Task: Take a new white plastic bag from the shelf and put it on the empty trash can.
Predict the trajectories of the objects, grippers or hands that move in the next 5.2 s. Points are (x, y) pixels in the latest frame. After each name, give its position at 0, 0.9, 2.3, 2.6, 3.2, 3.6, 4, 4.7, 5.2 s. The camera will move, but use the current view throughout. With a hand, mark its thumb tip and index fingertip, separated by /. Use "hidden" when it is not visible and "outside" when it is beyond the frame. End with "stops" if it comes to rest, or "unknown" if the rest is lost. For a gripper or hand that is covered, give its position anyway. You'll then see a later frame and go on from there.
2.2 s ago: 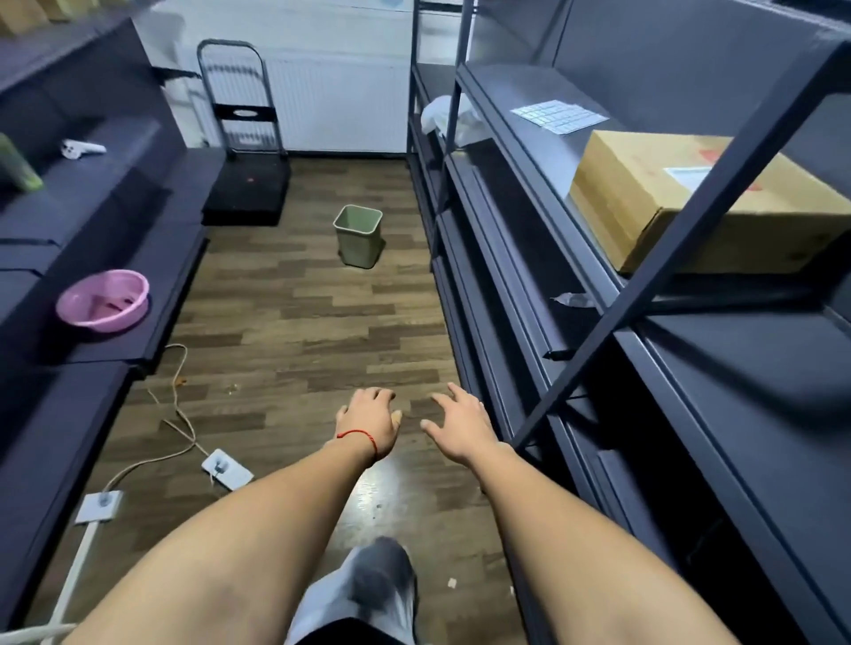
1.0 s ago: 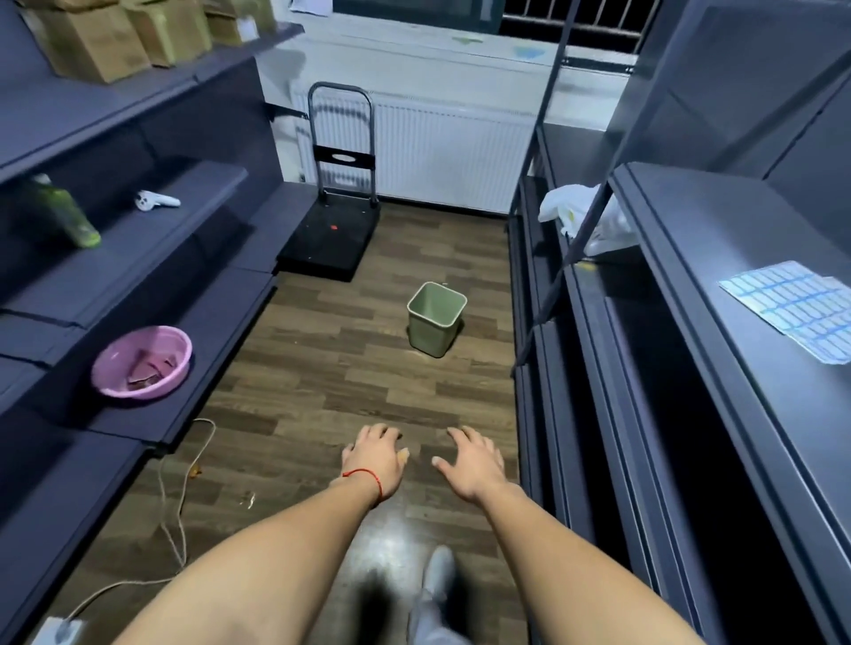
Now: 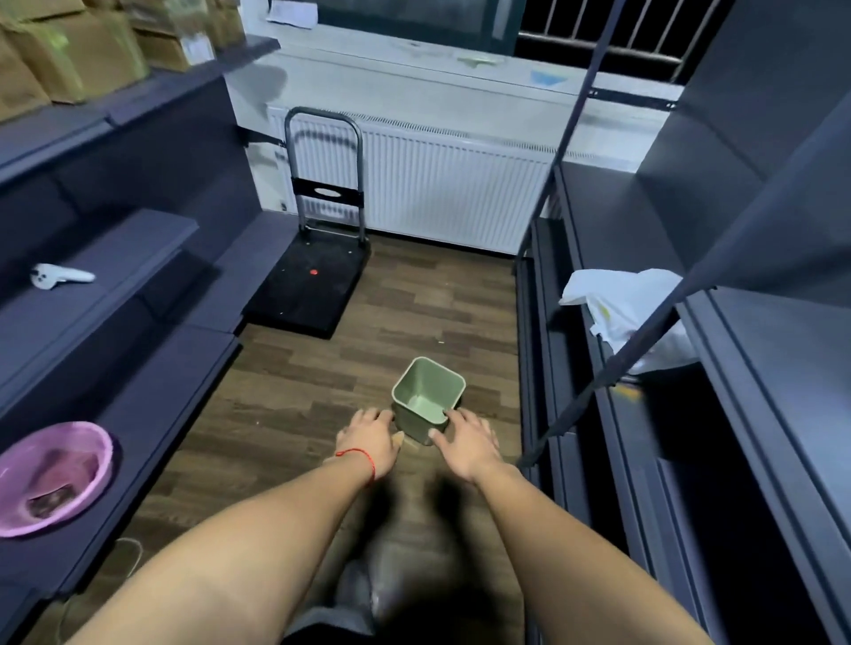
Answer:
white plastic bag: (632, 313) (632, 313) (652, 308) (639, 300) (572, 270) (555, 250) (536, 252) (390, 256) (447, 322)
left hand: (402, 431)/(392, 416) (458, 300)/(452, 294) (529, 307)/(529, 306) (529, 289)/(529, 288) (456, 255)/(458, 253) (452, 250)/(452, 251) (443, 258)/(444, 258) (412, 254)/(414, 257) (401, 287)/(402, 263)
right hand: (431, 429)/(446, 409) (480, 303)/(490, 298) (596, 342)/(608, 335) (568, 317)/(576, 312) (476, 238)/(479, 238) (461, 226)/(463, 225) (445, 223)/(446, 223) (444, 225)/(439, 228) (500, 279)/(502, 279)

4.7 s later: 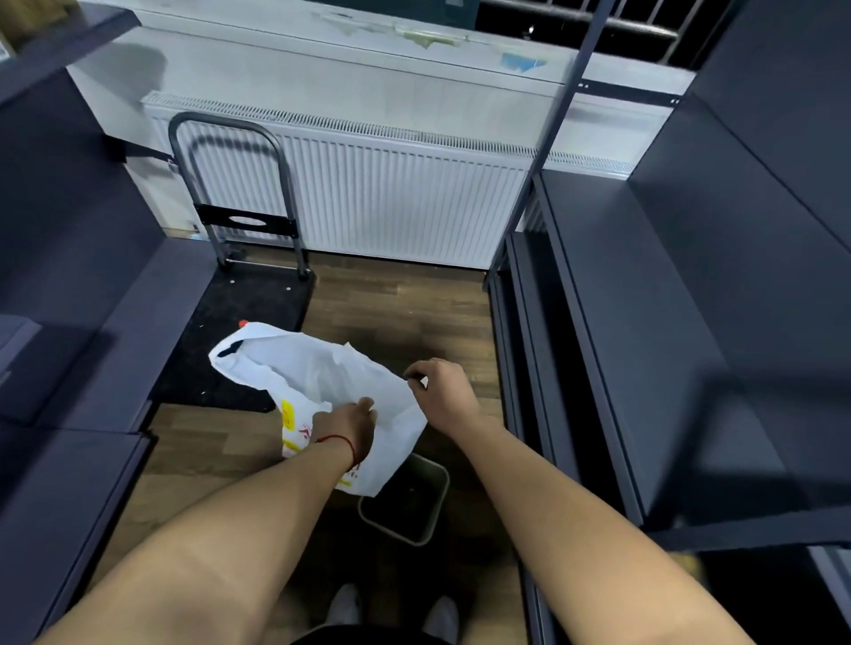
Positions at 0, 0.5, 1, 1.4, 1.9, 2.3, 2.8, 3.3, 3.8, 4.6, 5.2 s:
white plastic bag: (332, 399) (435, 489) (500, 464) (484, 437) (454, 475) (446, 481) (432, 453) (417, 468) (414, 476) (404, 479) (405, 469)
left hand: (366, 407)/(369, 398) (353, 452)/(352, 402) (454, 437)/(451, 403) (395, 380)/(406, 350) (421, 419)/(424, 415) (382, 462)/(376, 417) (385, 474)/(362, 420) (392, 492)/(366, 453) (397, 502)/(374, 477) (386, 499)/(375, 466) (384, 490)/(375, 457)
right hand: (413, 377)/(405, 376) (505, 449)/(507, 441) (509, 405)/(518, 402) (535, 397)/(550, 405) (517, 451)/(525, 451) (521, 477)/(513, 449) (469, 498)/(469, 447) (436, 499)/(442, 461) (427, 502)/(432, 495) (405, 505)/(413, 493) (407, 499)/(410, 491)

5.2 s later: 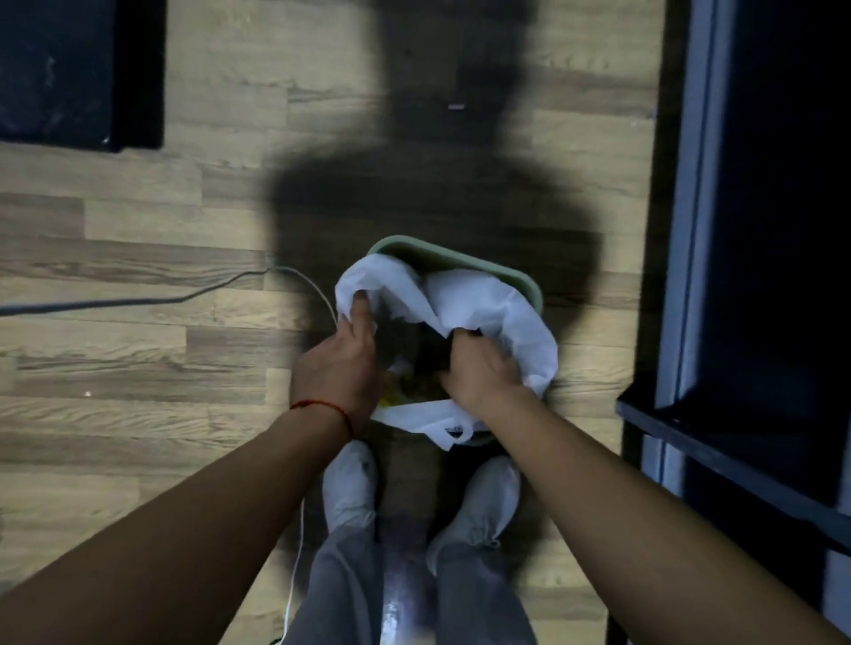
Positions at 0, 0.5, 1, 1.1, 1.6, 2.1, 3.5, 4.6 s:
white plastic bag: (443, 346) (453, 351) (446, 337) (450, 336) (445, 319) (443, 323) (435, 368) (432, 358)
left hand: (390, 360)/(361, 282) (383, 383)/(362, 304) (435, 362)/(424, 299) (432, 350)/(422, 281) (428, 315)/(414, 225) (415, 300)/(370, 207) (374, 456)/(385, 346) (384, 435)/(357, 341)
right hand: (445, 364)/(452, 343) (522, 343)/(546, 317) (523, 328)/(518, 314) (518, 328)/(514, 296) (479, 313)/(519, 245) (492, 299)/(542, 250) (474, 461)/(500, 350) (468, 441)/(498, 338)

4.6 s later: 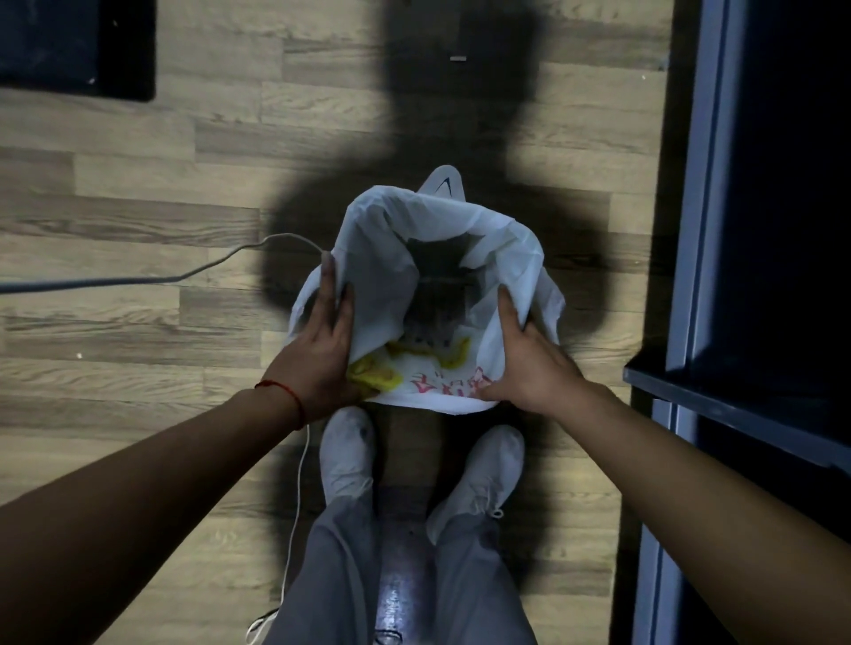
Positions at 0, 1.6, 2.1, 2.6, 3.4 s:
white plastic bag: (432, 303) (445, 288) (444, 295) (448, 297) (434, 277)
left hand: (380, 382)/(352, 279) (411, 325)/(386, 243) (405, 310)/(383, 242) (405, 312)/(384, 249) (391, 350)/(373, 264)
right hand: (470, 390)/(503, 281) (390, 315)/(412, 274) (401, 323)/(409, 305) (407, 308)/(414, 302) (410, 346)/(426, 278)

